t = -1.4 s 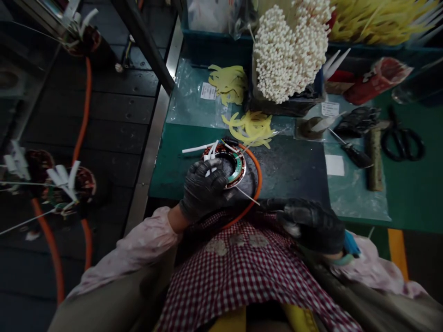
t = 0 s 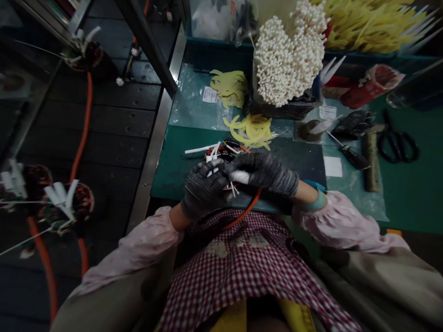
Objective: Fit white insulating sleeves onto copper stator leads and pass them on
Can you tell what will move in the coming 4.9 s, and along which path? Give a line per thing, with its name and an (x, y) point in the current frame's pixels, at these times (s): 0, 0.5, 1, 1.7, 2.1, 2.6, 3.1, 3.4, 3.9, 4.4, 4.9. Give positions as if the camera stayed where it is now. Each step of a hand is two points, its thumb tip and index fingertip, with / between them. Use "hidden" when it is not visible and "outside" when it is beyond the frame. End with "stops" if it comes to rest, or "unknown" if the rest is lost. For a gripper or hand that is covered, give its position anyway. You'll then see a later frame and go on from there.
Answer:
copper stator with white sleeves and orange cable: (224, 166) (222, 166) (228, 166) (224, 165) (224, 166) (224, 163) (228, 174) (231, 183) (251, 177) (259, 168) (258, 168)
small white glue bottle: (320, 126) (320, 126) (320, 126) (320, 126) (313, 119) (268, 182) (251, 208) (251, 206) (272, 194) (286, 176) (330, 165)
left hand: (235, 187)/(234, 177) (235, 186)/(233, 176) (232, 187)/(233, 181) (229, 191)/(231, 183) (220, 161)/(219, 149) (224, 156)/(219, 146) unknown
right hand: (229, 175)/(226, 174) (231, 177)/(231, 176) (240, 203)/(229, 203) (274, 136)/(266, 135) (311, 128)/(313, 123) (269, 183)/(270, 174) (244, 209)/(236, 199) (243, 204)/(242, 194) (262, 195)/(260, 189) (271, 180)/(272, 169) (311, 168)/(306, 161)

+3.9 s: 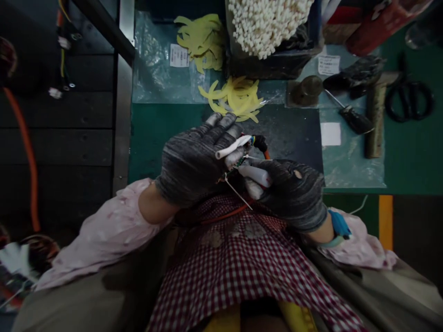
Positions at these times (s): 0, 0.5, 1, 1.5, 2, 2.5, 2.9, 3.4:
copper stator with white sleeves and orange cable: (232, 157) (244, 146) (241, 147) (207, 161) (217, 161) (217, 160) (221, 159) (231, 158)
small white glue bottle: (255, 174) (269, 153) (319, 133) (320, 70) (315, 75) stops
crumpled black plastic wad: (363, 72) (363, 72) (363, 72) (363, 72) (296, 124) (230, 175) (228, 175) (418, 56)
left hand: (236, 150)/(242, 129) (257, 122)/(242, 123) (257, 123)/(239, 125) (208, 172)/(230, 131) (219, 171)/(218, 132) (218, 170)/(220, 134) (220, 171)/(223, 138) (240, 169)/(229, 127)
right hand: (247, 176)/(246, 169) (257, 158)/(259, 145) (303, 139)/(298, 130) (312, 88)/(322, 61) unknown

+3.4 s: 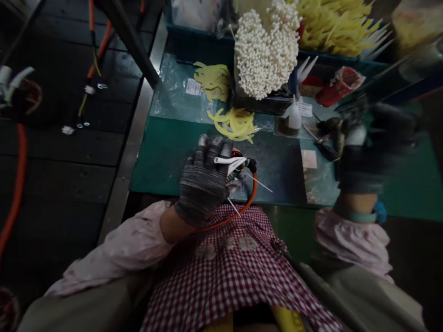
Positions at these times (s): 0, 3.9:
copper stator with white sleeves and orange cable: (230, 170) outside
crumpled black plastic wad: (354, 113) (325, 111)
left hand: (237, 180)/(232, 143) (108, 101)/(92, 100)
right hand: (352, 129)/(349, 109) (248, 139)/(241, 139)

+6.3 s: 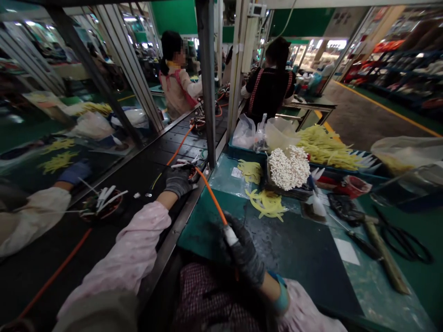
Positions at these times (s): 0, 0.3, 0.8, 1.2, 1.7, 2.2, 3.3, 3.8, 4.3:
copper stator with white sleeves and orange cable: (187, 173) (182, 184) (244, 234) (246, 241) (247, 242) (245, 240) stops
left hand: (197, 179)/(191, 171) (192, 187)/(191, 179) (250, 266)/(257, 245) (241, 250)/(247, 252) (247, 254)/(251, 250) (283, 231)/(282, 229) (246, 194)/(249, 192) (242, 183)/(244, 184) (245, 192)/(246, 193)
right hand: (224, 227)/(221, 215) (240, 243)/(230, 230) (292, 259)/(284, 242) (257, 258)/(253, 252) (280, 248)/(280, 231) unknown

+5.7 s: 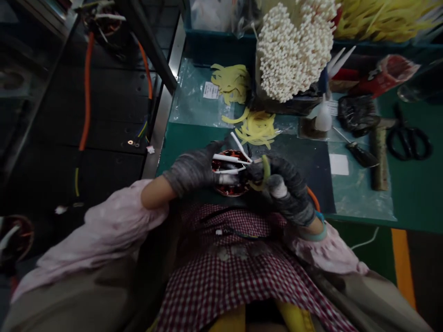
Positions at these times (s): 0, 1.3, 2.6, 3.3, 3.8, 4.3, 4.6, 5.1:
copper stator with white sleeves and orange cable: (230, 172) (215, 178) (230, 179) (229, 178) (230, 177) (229, 179) (227, 178) (232, 178)
left hand: (235, 178)/(227, 147) (214, 204)/(204, 166) (230, 206)/(224, 164) (227, 198)/(221, 163) (227, 205)/(225, 165) unknown
right hand: (265, 177)/(247, 170) (215, 197)/(207, 196) (234, 195)/(232, 185) (230, 190)/(240, 158) (231, 196)/(246, 160) (230, 191)/(239, 160) (228, 188)/(236, 160) (246, 190)/(241, 164)

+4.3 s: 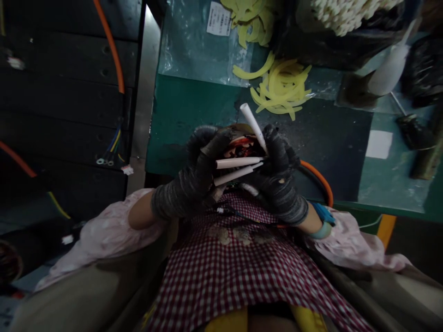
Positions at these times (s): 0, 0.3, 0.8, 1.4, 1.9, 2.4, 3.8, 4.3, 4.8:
copper stator with white sleeves and orange cable: (238, 157) (236, 157) (243, 157) (255, 153) (236, 147) (245, 158) (244, 155) (248, 155) (258, 152)
black-handled awl: (413, 131) (413, 131) (413, 131) (413, 131) (413, 131) (413, 131) (269, 197) (272, 188) hidden
right hand: (238, 172)/(253, 133) (235, 168)/(249, 132) (257, 171)/(257, 138) (255, 170)/(248, 156) (240, 155)/(238, 121) (374, 134)/(390, 119) (268, 218)/(252, 205) (297, 208)/(277, 210) (333, 154)/(404, 93)

